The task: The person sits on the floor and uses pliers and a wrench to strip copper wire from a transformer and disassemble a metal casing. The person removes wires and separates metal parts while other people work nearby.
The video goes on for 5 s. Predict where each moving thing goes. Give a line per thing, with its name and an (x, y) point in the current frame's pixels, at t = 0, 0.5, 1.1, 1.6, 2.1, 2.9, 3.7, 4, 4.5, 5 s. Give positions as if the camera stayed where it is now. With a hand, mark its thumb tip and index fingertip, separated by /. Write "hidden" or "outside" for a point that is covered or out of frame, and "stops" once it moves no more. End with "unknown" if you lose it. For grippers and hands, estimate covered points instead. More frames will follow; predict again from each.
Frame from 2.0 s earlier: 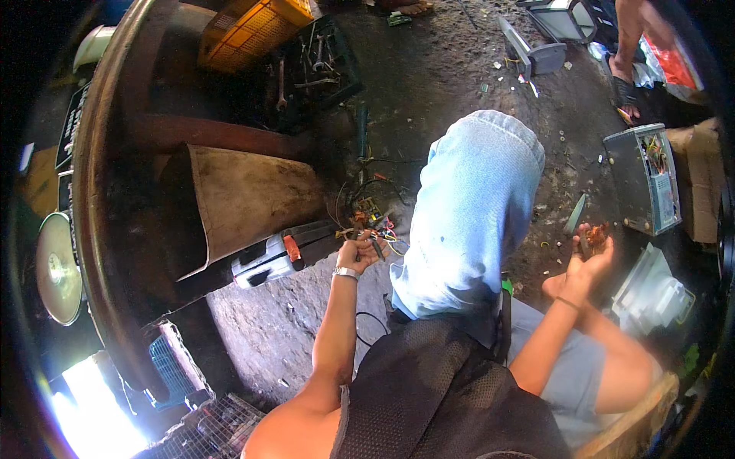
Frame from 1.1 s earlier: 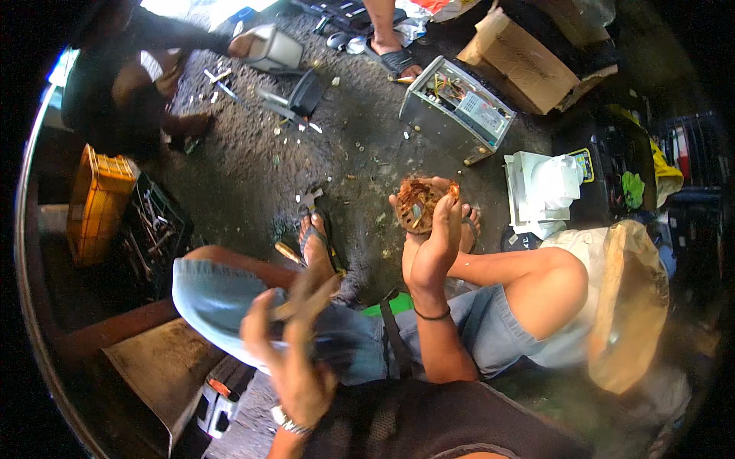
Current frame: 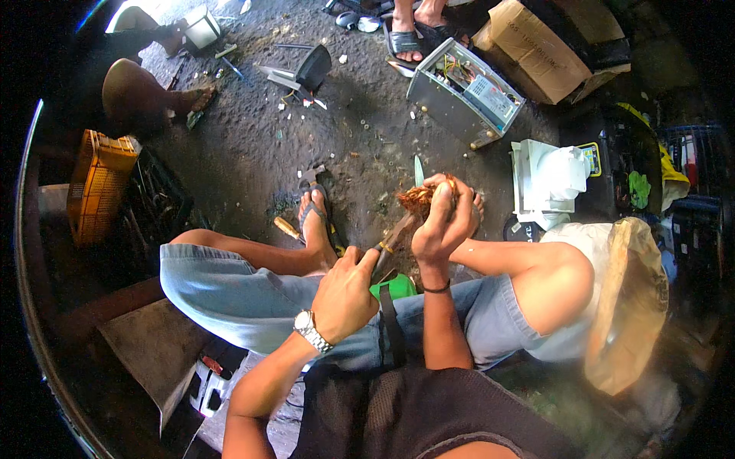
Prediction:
pliers with black and yellow handles: (387, 246) (368, 267) (360, 271) (352, 300) (345, 296) (335, 279) (146, 340) (235, 319) (267, 326) (213, 349)
round metal stator with copper windings: (427, 201) (407, 211) (397, 216) (446, 246) (410, 266) (384, 253) (395, 219) (412, 223) (419, 214) (385, 209)
tuft of copper wire: hidden hidden hidden hidden hidden hidden hidden (222, 300) (248, 308) hidden
left hand: (363, 291)/(372, 257) (343, 305)/(349, 296) (331, 315)/(356, 294) (304, 355)/(354, 315) (303, 341)/(346, 317) (312, 302)/(326, 282) (164, 325)/(156, 319) (251, 325)/(247, 317) (270, 328)/(276, 320) (260, 360)/(220, 327)
right hand: (445, 186)/(438, 179) (413, 177)/(398, 188) (404, 184)/(389, 197) (459, 211)/(420, 221) (375, 260)/(378, 259) (362, 223)/(356, 226) (411, 190)/(392, 195) (430, 193)/(416, 193) (435, 191)/(412, 186) (417, 185)/(399, 168)

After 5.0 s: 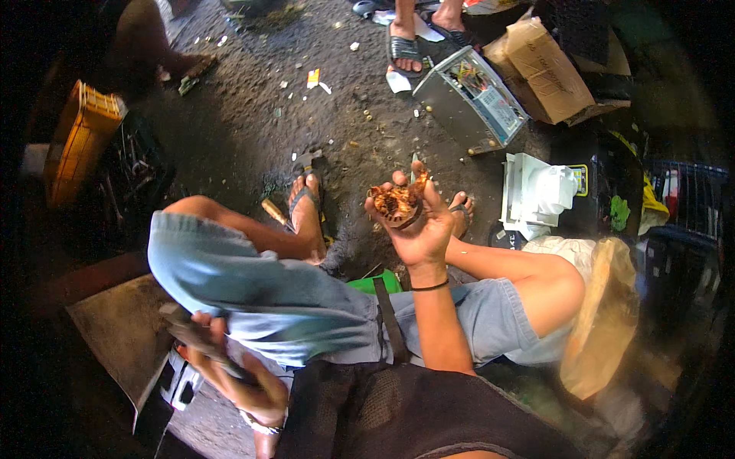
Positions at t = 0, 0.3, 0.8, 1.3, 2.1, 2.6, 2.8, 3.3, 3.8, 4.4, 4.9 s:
pliers with black and yellow handles: (204, 344) (372, 245) (384, 247) (379, 262) (115, 318) (154, 336) (166, 341) (191, 350) (347, 320) (384, 326) (363, 340)
round metal stator with copper windings: (397, 203) (418, 199) (421, 207) (403, 221) (396, 212) (399, 217) (397, 216) (400, 228) (411, 234) (432, 256) (423, 288)
left hand: (257, 356)/(214, 320) (350, 306)/(363, 256) (367, 299)/(376, 258) (355, 300)/(367, 274) (148, 326)/(134, 309) (209, 319)/(218, 312) (207, 322)/(215, 315) (200, 352)/(194, 340) (328, 395)/(355, 337) (335, 386)/(383, 348) (330, 373)/(357, 363)
right hand: (434, 184)/(417, 164) (443, 192)/(429, 167) (422, 210)/(419, 183) (425, 192)/(391, 199) (414, 190)/(395, 187) (417, 189)/(395, 194) (414, 187)/(396, 190) (413, 200)/(392, 197) (437, 218)/(404, 205) (449, 271)/(406, 236) (427, 333)/(388, 298)

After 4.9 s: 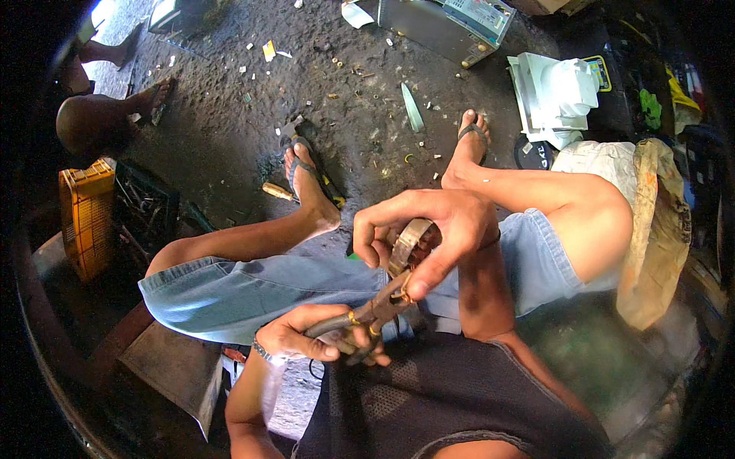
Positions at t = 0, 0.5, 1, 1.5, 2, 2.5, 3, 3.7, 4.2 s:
pliers with black and yellow handles: (367, 316) (346, 263) (349, 153) (345, 132) (314, 120) (323, 104) (341, 166) (390, 220) (392, 247)
round metal stator with copper windings: (412, 248) (391, 212) (401, 124) (381, 115) (351, 97) (360, 85) (366, 115) (392, 104) (433, 160)
left hand: (336, 359)/(366, 342) (341, 311)/(363, 299) (329, 196)/(335, 165) (314, 157)/(317, 128) (285, 147)/(280, 111) (303, 134)/(306, 103) (338, 214)/(353, 181) (366, 324)/(403, 269) (358, 334)/(402, 302)
right hand: (423, 307)/(376, 267) (375, 179)/(353, 200) (407, 84)/(393, 85) (396, 83)/(387, 85) (363, 66)/(355, 72) (357, 61)/(352, 66) (366, 98)/(348, 99) (436, 84)/(387, 76) (484, 145)/(436, 117)

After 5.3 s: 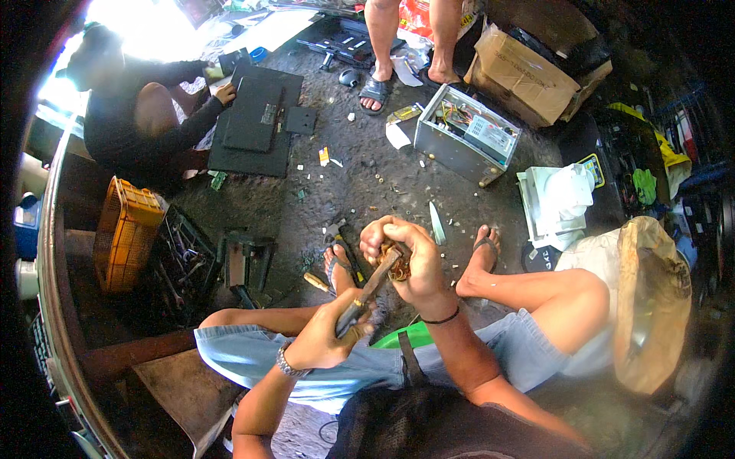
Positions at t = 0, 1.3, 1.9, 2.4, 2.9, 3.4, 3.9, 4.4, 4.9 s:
pliers with black and yellow handles: (363, 296) (301, 378) (299, 355) (372, 317) (352, 323) (347, 307) (342, 291) (388, 260) (373, 280)
round metal stator with copper windings: (395, 259) (468, 216) (432, 241) (427, 277) (416, 300) (406, 320) (410, 278) (412, 249) (417, 272)
left hand: (372, 327)/(372, 304) (313, 379)/(314, 368) (314, 423)/(331, 379) (347, 366)/(380, 336) (362, 350)/(378, 318) (410, 344)/(424, 313) (356, 320)/(354, 275) (378, 273)/(371, 247) (347, 301)/(350, 276)
right hand: (392, 222)/(381, 240) (478, 202)/(462, 198) (450, 208)/(422, 214) (425, 235)/(393, 280) (377, 299)/(390, 297) (402, 299)/(380, 313) (404, 261)/(392, 262) (428, 235)/(415, 242) (417, 252)/(404, 259)

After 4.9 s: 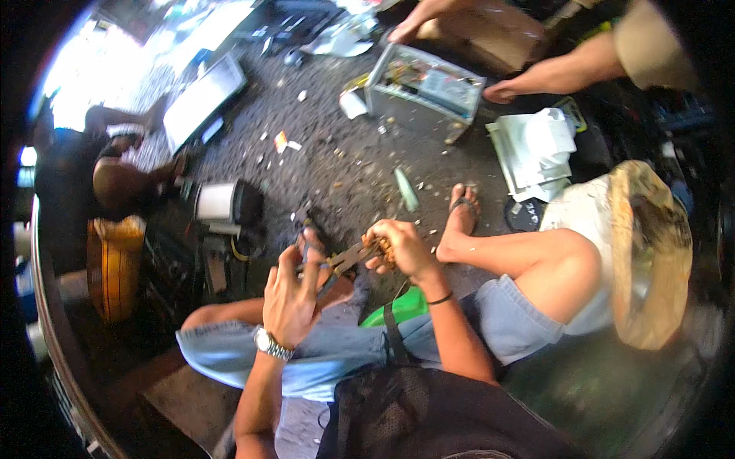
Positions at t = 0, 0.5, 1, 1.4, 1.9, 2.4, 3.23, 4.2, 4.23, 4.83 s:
pliers with black and yellow handles: (335, 266) (353, 304) (370, 309) (371, 317) (358, 316) (347, 275) (261, 367) (289, 368) (288, 368) (283, 371)
round metal stator with copper windings: (382, 249) (382, 222) (371, 264) (379, 277) (370, 283) (363, 246) (385, 231) (407, 219) stops
left hand: (314, 293)/(310, 267) (342, 359)/(367, 326) (354, 365)/(374, 343) (357, 349)/(378, 321) (349, 340)/(376, 333) (334, 289)/(327, 266) (274, 360)/(269, 352) (296, 363)/(291, 353) stops
right hand: (379, 228)/(366, 237) (391, 190)/(366, 193) (369, 230)/(349, 266) (369, 246)/(357, 290) (352, 259)/(353, 289) (369, 223)/(367, 228) (395, 197)/(371, 201) (410, 198)/(390, 198) (411, 197)/(391, 197) (417, 199)/(397, 196)

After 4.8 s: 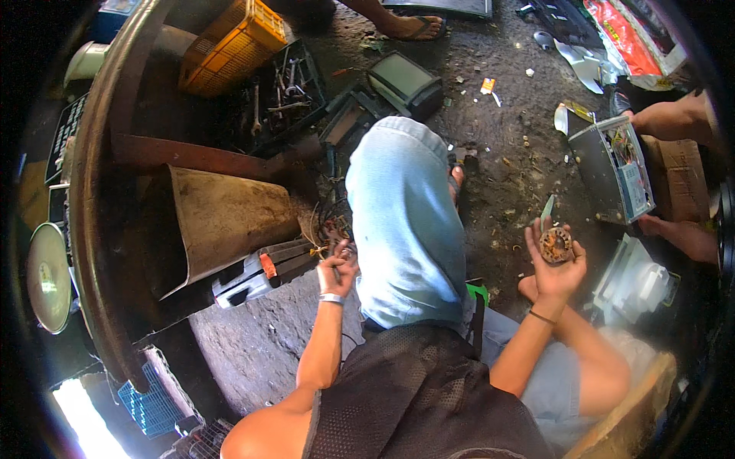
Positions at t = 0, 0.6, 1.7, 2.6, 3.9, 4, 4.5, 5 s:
pliers with black and yellow handles: (325, 252) (347, 224) (533, 298) (503, 288) (490, 325) (490, 324) (491, 319) (501, 315)
round metal stator with copper windings: (556, 244) (567, 247) (568, 270) (552, 267) (549, 293) (550, 291) (550, 285) (544, 272)
left hand: (341, 258)/(346, 240) (313, 266)/(339, 228) (500, 356)/(516, 331) (468, 327)/(490, 307) (471, 341)/(481, 355) (472, 337)/(483, 352) (474, 327)/(482, 351) (477, 316)/(490, 339)
right hand: (574, 240)/(566, 223) (585, 253)/(579, 226) (580, 275)/(576, 256) (571, 255)/(551, 244) (569, 256)/(554, 286) (569, 254)/(555, 286) (567, 248)/(555, 280) (557, 240)/(548, 260)

